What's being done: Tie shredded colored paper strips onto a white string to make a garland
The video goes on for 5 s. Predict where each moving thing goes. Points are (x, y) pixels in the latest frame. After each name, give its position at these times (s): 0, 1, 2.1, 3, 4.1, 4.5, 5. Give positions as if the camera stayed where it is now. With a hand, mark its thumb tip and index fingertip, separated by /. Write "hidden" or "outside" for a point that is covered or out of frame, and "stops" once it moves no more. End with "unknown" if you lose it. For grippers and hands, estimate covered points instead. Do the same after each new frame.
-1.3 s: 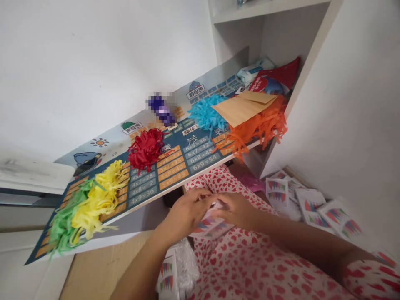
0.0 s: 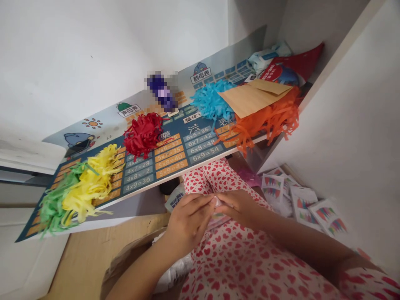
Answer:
clear packet with white printed card: (216, 213) (205, 217) (203, 222) (202, 224) (204, 223) (205, 220) (205, 219)
left hand: (211, 213)/(221, 204) (188, 226)/(192, 224) (182, 238)/(183, 236) (176, 236)/(181, 230) (181, 238)/(182, 231) (187, 234)/(187, 231) (196, 221)/(194, 216)
right hand: (213, 209)/(215, 208) (220, 204)/(211, 195) (221, 207)/(213, 199) (222, 207)/(214, 199) (222, 208)/(214, 199) (223, 208)/(215, 200) (221, 204)/(215, 199)

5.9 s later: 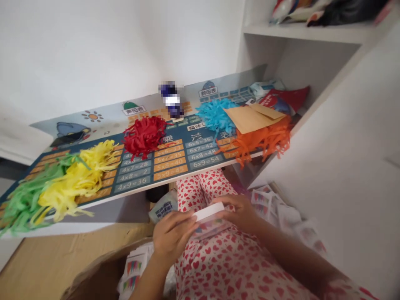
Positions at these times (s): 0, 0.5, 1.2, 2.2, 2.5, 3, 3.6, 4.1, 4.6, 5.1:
clear packet with white printed card: (209, 221) (215, 226) (215, 226) (213, 235) (210, 232) (203, 224) (209, 243) (202, 240) (205, 240) (207, 229)
tan backing paper sheet: (253, 118) (253, 118) (253, 116) (210, 162) (199, 165) (187, 191) (205, 191) (193, 200) (219, 206) (207, 207)
left hand: (194, 224)/(197, 221) (205, 229)/(207, 223) (201, 232)/(205, 226) (200, 243)/(204, 240) (199, 241)/(202, 236) (194, 235)/(194, 230) (195, 251)/(197, 249) (188, 252)/(189, 246) (188, 248)/(190, 248) (194, 239)/(194, 235)
right hand: (215, 214)/(211, 204) (221, 220)/(218, 215) (241, 139)/(241, 137) (228, 119)/(232, 123) (201, 128)/(205, 132) (215, 162)/(216, 153) (229, 197)/(226, 178) (227, 219)/(212, 196) (229, 190)/(232, 199) (218, 189)/(216, 185)

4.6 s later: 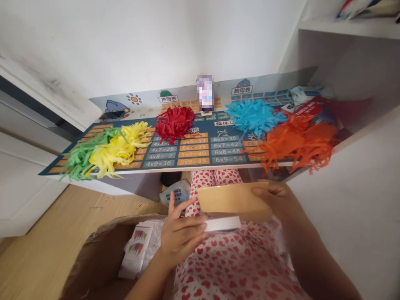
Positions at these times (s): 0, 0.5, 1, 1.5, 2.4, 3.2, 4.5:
clear packet with white printed card: (220, 226) (224, 216) (223, 208) (220, 209) (214, 208) (221, 207) (217, 199)
tan backing paper sheet: (235, 201) (223, 198) (210, 197) (207, 196) (214, 189) (209, 196) (212, 179)
left hand: (203, 228)/(206, 228) (210, 222)/(212, 218) (213, 215)/(214, 212) (212, 213)/(213, 209) (208, 208)/(209, 204) (204, 214)/(208, 210) (201, 207)/(204, 201)
right hand: (252, 187)/(252, 197) (240, 184)/(238, 180) (212, 190)/(216, 196) (213, 198)/(214, 199) (222, 198)/(217, 180) (231, 214)/(241, 174) (261, 183)/(273, 170)

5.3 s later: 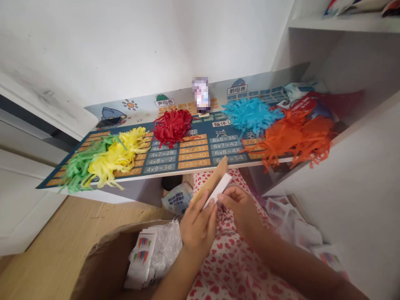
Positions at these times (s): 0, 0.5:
right hand: (218, 195)/(225, 199) (220, 194)/(230, 192)

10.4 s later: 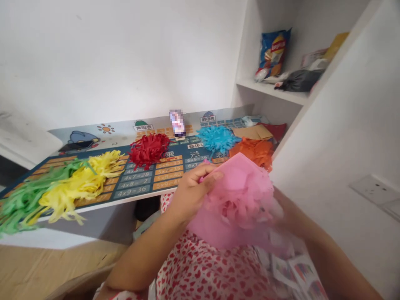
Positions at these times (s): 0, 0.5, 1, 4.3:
bunch of pink shredded paper: (239, 192) (288, 180) (255, 211) hidden
left hand: (221, 172)/(221, 180) (278, 158)/(269, 166) (241, 189)/(234, 193) unknown

